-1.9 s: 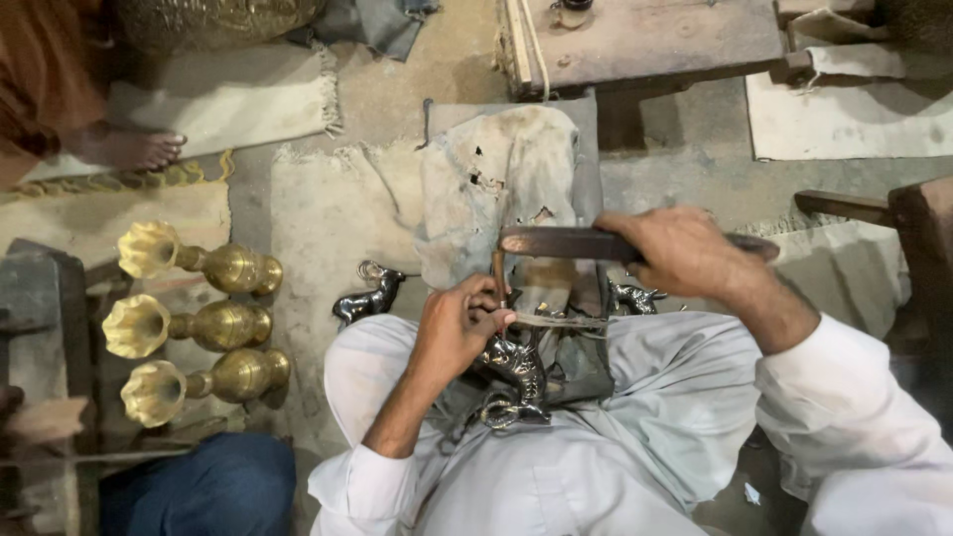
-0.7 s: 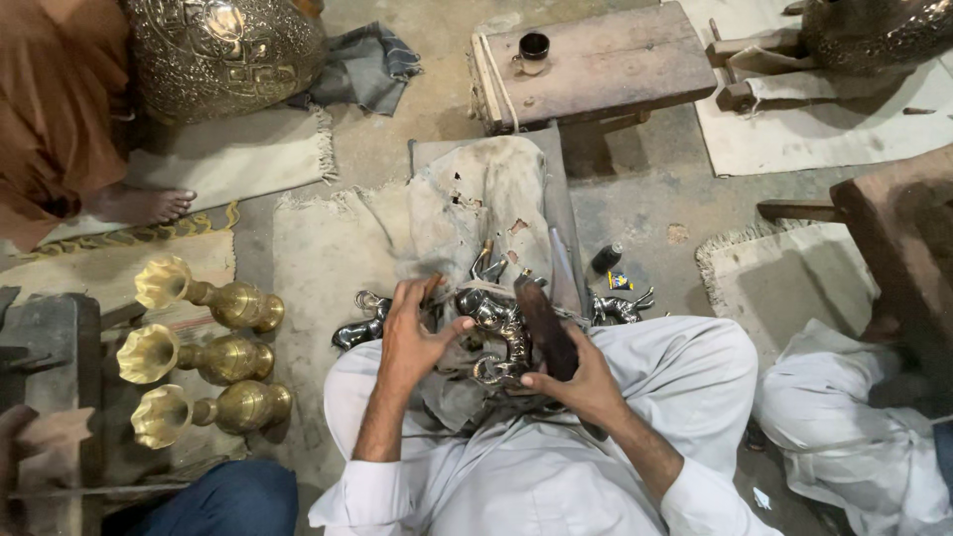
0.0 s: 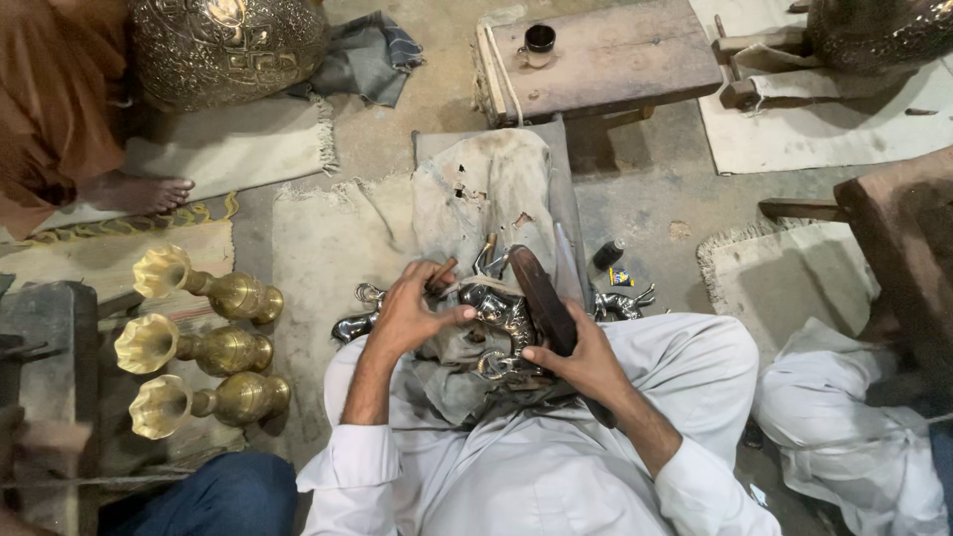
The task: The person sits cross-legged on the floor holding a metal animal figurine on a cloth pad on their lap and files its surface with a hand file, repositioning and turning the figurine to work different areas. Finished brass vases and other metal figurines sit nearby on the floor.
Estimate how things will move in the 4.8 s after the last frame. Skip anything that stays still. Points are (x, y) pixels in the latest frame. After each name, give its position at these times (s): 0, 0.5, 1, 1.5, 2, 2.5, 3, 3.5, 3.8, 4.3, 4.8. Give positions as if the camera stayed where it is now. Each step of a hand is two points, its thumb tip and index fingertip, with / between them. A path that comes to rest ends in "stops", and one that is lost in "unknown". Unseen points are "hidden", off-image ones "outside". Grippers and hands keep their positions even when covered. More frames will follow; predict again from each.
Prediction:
dark wooden mallet stick: (558, 331) (615, 364) (624, 372) (628, 375) (592, 373) (601, 357) (617, 332) (627, 319) (651, 312) (654, 301) (607, 264)
small chisel with red tip band: (439, 278) (407, 296) (403, 304) (399, 313) (394, 323) (436, 302) (502, 312) (516, 310) (520, 316) (510, 318) (449, 317)
engraved metal ram figurine: (503, 320) (509, 326) (506, 345) (511, 350) (513, 351) (513, 340) (527, 346) stops
cloth-padded work board: (494, 261) (499, 271) (484, 282) (482, 278) (478, 263) stops
left hand: (475, 315)/(450, 276) (420, 270)/(423, 283) (435, 270)/(426, 261) (391, 266)/(393, 260) (408, 332)/(404, 317) (457, 320)/(444, 297) (503, 332)/(508, 303) (509, 329)/(520, 301) (482, 335)/(519, 310) (503, 339)/(506, 315) (475, 321)/(460, 317)
right hand: (525, 349)/(544, 301) (580, 386)/(599, 370) (576, 377)/(589, 356) (590, 375)/(601, 365) (560, 398)/(573, 360) (571, 365)/(573, 347) (606, 366)/(603, 332) (623, 338)/(628, 296) (656, 325)/(637, 283) (653, 317)/(636, 269) (597, 291)/(565, 246)

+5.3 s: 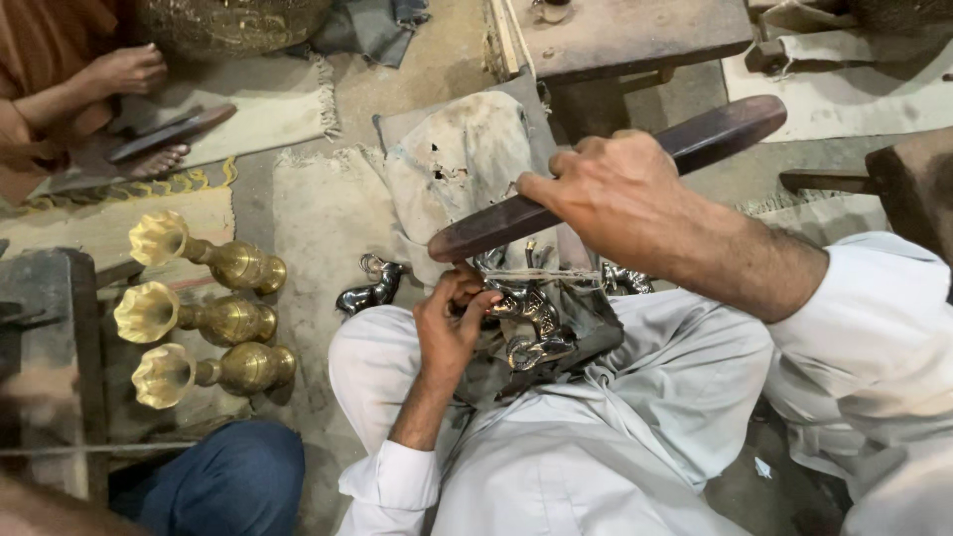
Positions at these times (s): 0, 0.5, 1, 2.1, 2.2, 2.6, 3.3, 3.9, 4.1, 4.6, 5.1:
dark wooden mallet stick: (610, 179) (651, 229) (689, 281) (711, 314) (676, 318) (641, 289) (656, 255) (682, 301) (684, 311) (633, 339) (563, 307)
small chisel with red tip band: (468, 277) (504, 282) (524, 303) (540, 308) (534, 308) (469, 293) (501, 296) (521, 318) (527, 317) (466, 301) (411, 288)
engraved metal ram figurine: (530, 313) (530, 313) (530, 313) (530, 313) (530, 313) (530, 313) (530, 313) (530, 313) (530, 313) (530, 313) (510, 288)
left hand: (494, 291)/(474, 285) (502, 299)/(505, 272) (490, 323)/(532, 294) (497, 320)/(541, 302) (499, 322)/(530, 301) (489, 303)/(472, 296) (499, 308)/(504, 290) (504, 322)/(523, 300) (499, 321)/(534, 301) (499, 320)/(514, 300) (434, 305)/(422, 281)
right hand: (568, 192)/(539, 182) (643, 252)/(619, 203) (681, 304)/(662, 263) (684, 323)/(687, 282) (676, 333)/(671, 287) (630, 307)/(620, 261) (650, 269)/(620, 230) (677, 312)/(658, 274) (677, 321)/(663, 285) (623, 356)/(628, 317) (533, 335)/(554, 291)

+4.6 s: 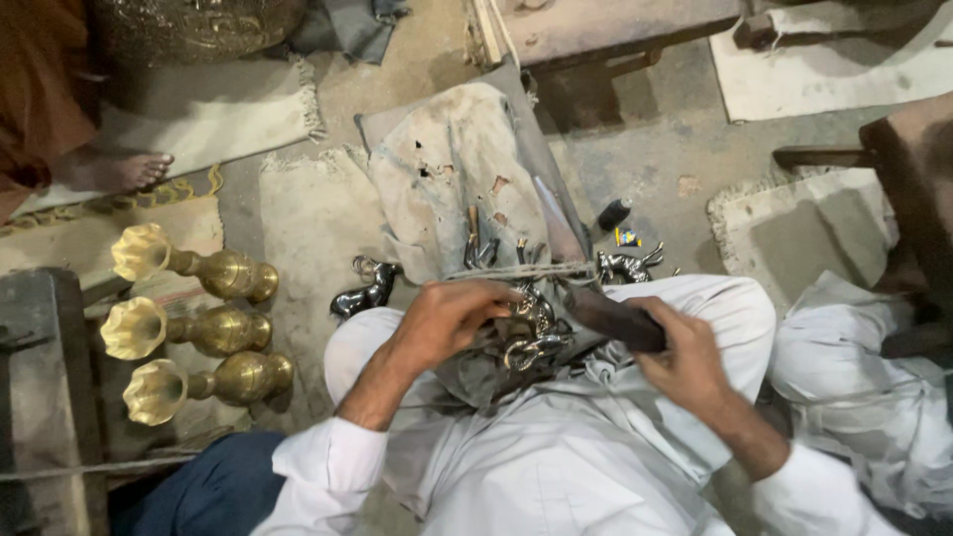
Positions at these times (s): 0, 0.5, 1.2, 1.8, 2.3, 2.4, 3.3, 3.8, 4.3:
dark wooden mallet stick: (633, 326) (562, 298) (622, 304) (649, 298) (636, 276) (633, 263) (659, 272) (673, 295) (660, 290)
small chisel with red tip band: (463, 297) (408, 287) (531, 261) (534, 278) (468, 262) (469, 262) (527, 276) (531, 269) (541, 278)
engraved metal ram figurine: (532, 317) (506, 282) (523, 296) stops
left hand: (498, 314)/(511, 293) (432, 302)/(419, 279) (516, 281)/(523, 256) (506, 285)/(528, 273) (486, 271)/(471, 262) (487, 272)/(471, 266) (493, 282)/(523, 264) (518, 287)/(526, 258) (500, 282)/(531, 270)
right hand: (624, 344)/(627, 304) (533, 327)/(551, 282) (603, 319)/(600, 290) (652, 307)/(654, 270) (635, 295)/(623, 246) (634, 276)/(616, 233) (665, 279)/(659, 247) (667, 313)/(659, 269) (658, 297)/(669, 267)

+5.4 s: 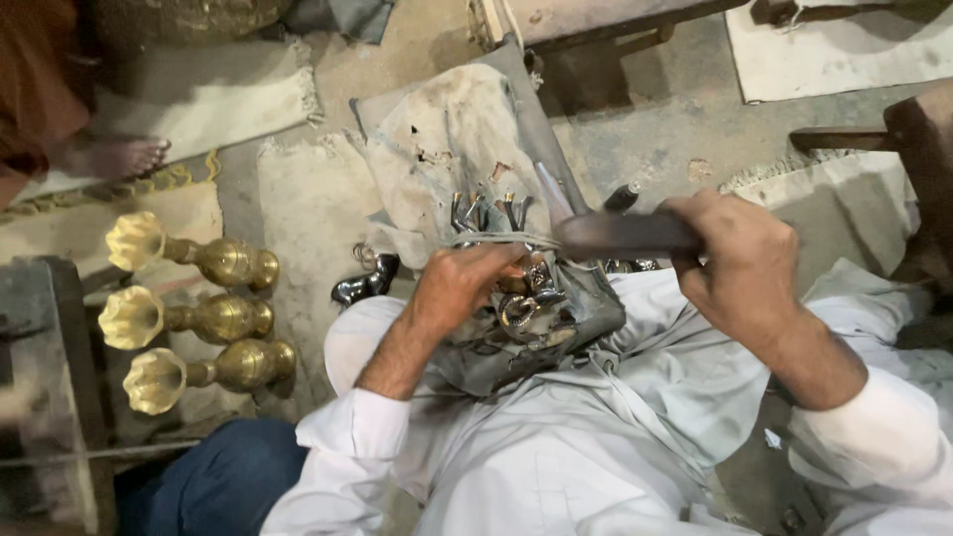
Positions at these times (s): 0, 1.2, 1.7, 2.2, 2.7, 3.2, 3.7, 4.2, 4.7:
dark wooden mallet stick: (663, 234) (646, 290) (666, 260) (651, 234) (628, 212) (673, 216) (670, 241) (628, 259) (664, 232)
small chisel with red tip band: (529, 259) (542, 246) (537, 250) (475, 256) (487, 254) (499, 252) (523, 250) (538, 235) (533, 238)
left hand: (492, 278)/(517, 247) (532, 265)/(536, 238) (515, 263)/(524, 245) (493, 262)/(479, 250) (496, 271)/(487, 255) (512, 259)/(506, 239) (508, 268)/(525, 241) (528, 263)/(534, 229) (524, 265)/(526, 232)
right hand: (677, 253)/(655, 213) (628, 307)/(630, 280) (672, 278)/(667, 233) (652, 256)/(635, 206) (616, 208)/(604, 189) (670, 229)/(651, 196) (676, 254)/(661, 220) (613, 290)/(620, 265) (659, 252)/(667, 217)

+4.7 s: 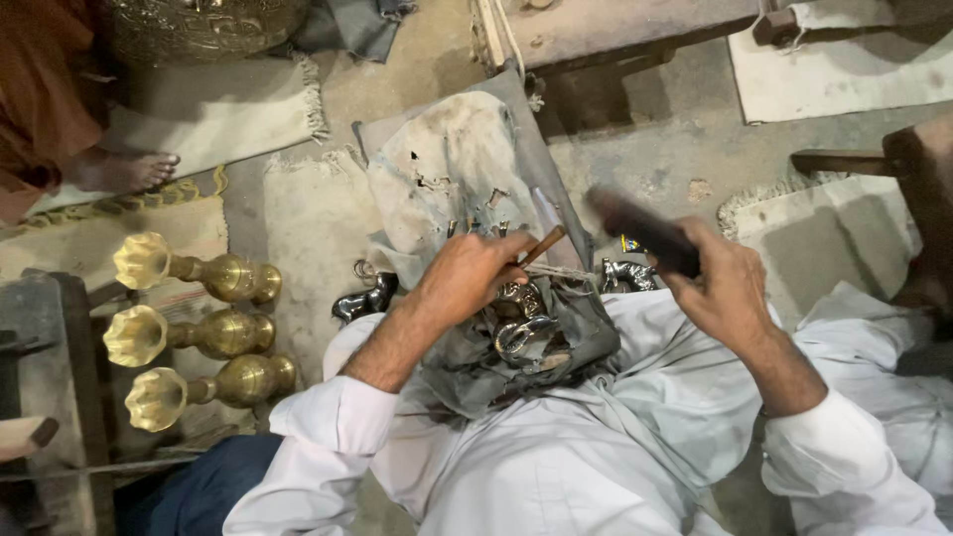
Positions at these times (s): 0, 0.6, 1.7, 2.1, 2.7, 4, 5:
dark wooden mallet stick: (667, 246) (630, 203) (661, 211) (636, 234) (626, 176) (585, 144) (644, 238)
small chisel with red tip band: (536, 250) (502, 255) (510, 254) (521, 243) (506, 243) (483, 257) (524, 252)
left hand: (526, 277)/(529, 245) (509, 275)/(498, 251) (512, 276)/(502, 247) (518, 273)/(517, 238) (511, 268)/(498, 242) (503, 273)/(476, 260) (521, 285)/(525, 254)
right hand: (662, 266)/(670, 231) (645, 227)/(622, 185) (656, 229)/(632, 194) (631, 254)/(630, 219) (636, 212)/(624, 173) (596, 171)/(572, 138) (624, 268)/(633, 239)

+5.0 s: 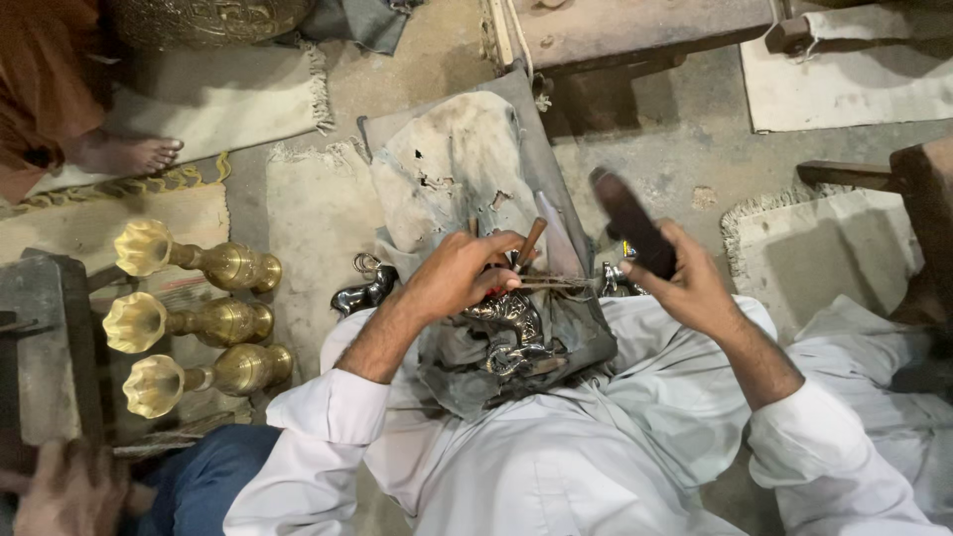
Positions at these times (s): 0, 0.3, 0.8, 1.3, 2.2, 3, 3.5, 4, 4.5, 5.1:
dark wooden mallet stick: (646, 241) (657, 239) (627, 201) (577, 176) (582, 182) (639, 260) (680, 263) (670, 228) (614, 164) (646, 203)
small chisel with red tip band: (526, 250) (525, 252) (504, 253) (485, 268) (477, 279) (525, 255) (551, 272) (529, 257) (508, 256) (511, 266)
left hand: (521, 283)/(527, 252) (518, 280)/(519, 248) (509, 279)/(497, 252) (505, 289)/(482, 280) (506, 292)/(483, 291) (525, 287)/(524, 254) (540, 303)/(553, 262) (525, 287)/(526, 256) (519, 283)/(509, 261) (522, 294)/(511, 265)
right hand: (624, 270)/(635, 241) (652, 258)/(640, 211) (623, 222)/(606, 180) (596, 208)/(558, 174) (566, 185)/(538, 176) (627, 288)/(632, 248) (683, 280)/(672, 233) (663, 261)/(666, 215) (633, 205)/(606, 162) (637, 224)/(606, 172)

